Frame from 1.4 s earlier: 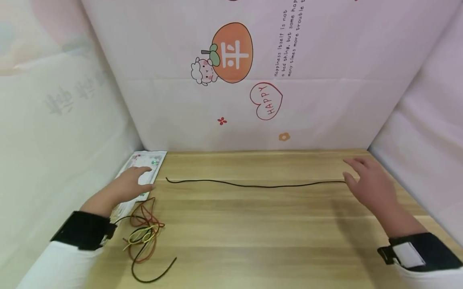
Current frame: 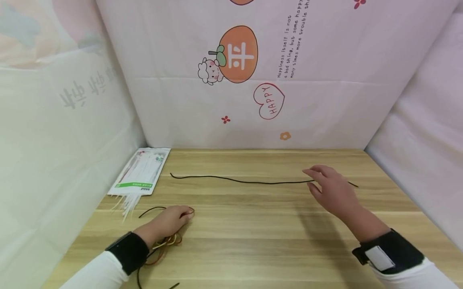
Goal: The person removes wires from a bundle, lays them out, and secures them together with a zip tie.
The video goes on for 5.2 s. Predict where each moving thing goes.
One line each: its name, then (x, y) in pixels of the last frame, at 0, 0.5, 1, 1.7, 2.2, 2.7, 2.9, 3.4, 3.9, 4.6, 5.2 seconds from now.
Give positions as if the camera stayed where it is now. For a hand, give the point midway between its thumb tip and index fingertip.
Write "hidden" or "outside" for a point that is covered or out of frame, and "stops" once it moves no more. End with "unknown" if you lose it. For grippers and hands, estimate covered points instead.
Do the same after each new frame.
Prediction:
tangled bundle of wires: (165, 239) (183, 228) (196, 235) (205, 223) (208, 223) (211, 203) (215, 197) (225, 199) (224, 202) (214, 199) (195, 215)
long red wire: hidden hidden hidden hidden hidden (216, 195) (219, 191) (229, 189) (229, 189) (216, 186) (217, 211)
left hand: (195, 219) (213, 209) (222, 217) (217, 217) (216, 222) (224, 197) (227, 191) (243, 196) (240, 198) (227, 191) (226, 198)
right hand: (310, 179) (291, 179) (281, 184) (279, 184) (278, 185) (270, 187) (264, 191) (255, 195) (262, 189) (266, 188) (261, 195)

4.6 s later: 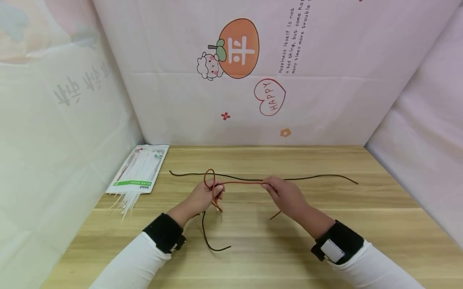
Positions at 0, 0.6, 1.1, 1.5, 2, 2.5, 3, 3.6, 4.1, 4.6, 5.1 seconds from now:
tangled bundle of wires: (214, 197) (196, 214) (216, 210) (213, 211) (206, 222) (210, 221) (215, 221) (212, 221) (208, 219) (210, 219) (201, 220)
long red wire: (216, 185) (218, 210) (232, 217) (234, 216) (229, 222) (236, 215) (243, 212) (242, 211) (233, 206) (235, 207) (228, 199)
left hand: (228, 190) (227, 197) (244, 200) (238, 199) (239, 204) (246, 198) (248, 198) (247, 199) (240, 197) (244, 199) (231, 198)
right hand: (267, 186) (262, 193) (248, 199) (251, 202) (251, 201) (251, 198) (253, 198) (256, 195) (274, 183) (271, 188) (287, 178)

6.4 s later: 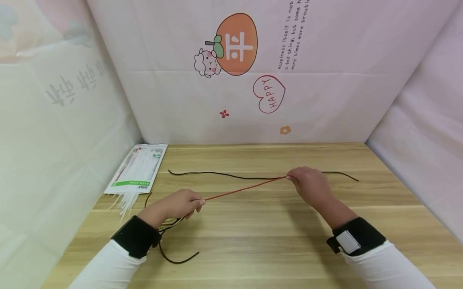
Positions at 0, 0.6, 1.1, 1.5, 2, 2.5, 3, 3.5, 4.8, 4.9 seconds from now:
tangled bundle of wires: (170, 224) (167, 226) (160, 225) (167, 240) stops
long red wire: (224, 194) (224, 197) (224, 196) (224, 195) (228, 188) (235, 179) (247, 185) (252, 184) (258, 172) (259, 173)
left hand: (207, 207) (200, 210) (194, 216) (191, 213) (187, 203) (185, 191) (178, 202) (172, 204) (183, 174) (184, 174)
right hand: (291, 178) (288, 179) (291, 179) (292, 178) (301, 177) (314, 171) (335, 171) (345, 169) (340, 170) (339, 170)

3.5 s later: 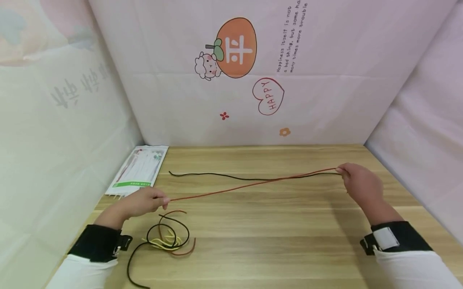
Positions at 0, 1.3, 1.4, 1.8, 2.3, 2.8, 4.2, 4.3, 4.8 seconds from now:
tangled bundle of wires: (165, 240) (165, 240) (165, 240) (165, 240) (165, 240) (165, 240) (182, 242) (183, 241) (199, 214)
long red wire: (252, 185) (258, 173) (258, 174) (260, 178) stops
short red wire: (166, 242) (166, 242) (166, 242) (166, 242) (166, 242) (166, 242) (182, 258) (177, 261) (181, 242)
left hand: (172, 204) (183, 175) (184, 174) (188, 174) (190, 176) (189, 174) (199, 244) (197, 245) (212, 216)
right hand: (343, 170) (339, 170) (338, 171) (337, 176) (333, 180) (331, 171) (297, 191) (296, 192) (280, 193)

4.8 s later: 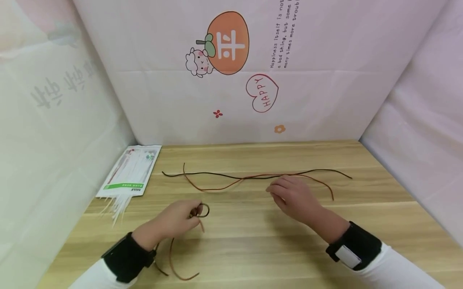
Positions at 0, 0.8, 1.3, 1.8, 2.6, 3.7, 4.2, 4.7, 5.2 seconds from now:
tangled bundle of wires: (192, 214) (229, 188) (223, 200) (216, 214) (219, 215) (208, 217) (202, 215) (194, 215) (189, 212)
short red wire: (172, 245) (216, 221) (217, 224) (219, 223) (225, 217) (235, 201) (235, 197) (235, 195) (234, 192)
left hand: (204, 217) (244, 184) (247, 201) (245, 206) (250, 208) (238, 207) (234, 203) (226, 204) (219, 201)
right hand: (273, 193) (246, 196) (252, 197) (262, 194) (265, 199) (273, 193) (273, 191) (275, 187) (275, 185)

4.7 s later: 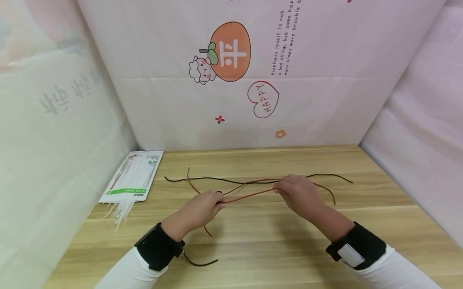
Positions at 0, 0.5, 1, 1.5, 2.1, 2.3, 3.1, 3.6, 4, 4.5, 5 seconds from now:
tangled bundle of wires: (199, 218) (194, 216) (192, 214) (182, 218) (175, 220) (173, 220) (150, 221) (144, 224) (141, 227) (136, 232) (136, 232)
short red wire: (239, 198) (238, 196) (239, 196) (240, 196) (244, 193) (245, 193) (252, 196) (252, 196) (252, 197) (250, 194) (255, 181)
left hand: (229, 208) (223, 205) (219, 206) (212, 208) (206, 208) (202, 210) (173, 215) (171, 219) (183, 209) (246, 204) (225, 193)
right hand: (278, 191) (278, 189) (279, 189) (276, 190) (283, 188) (281, 189) (291, 187) (291, 188) (290, 188) (284, 185) (293, 180)

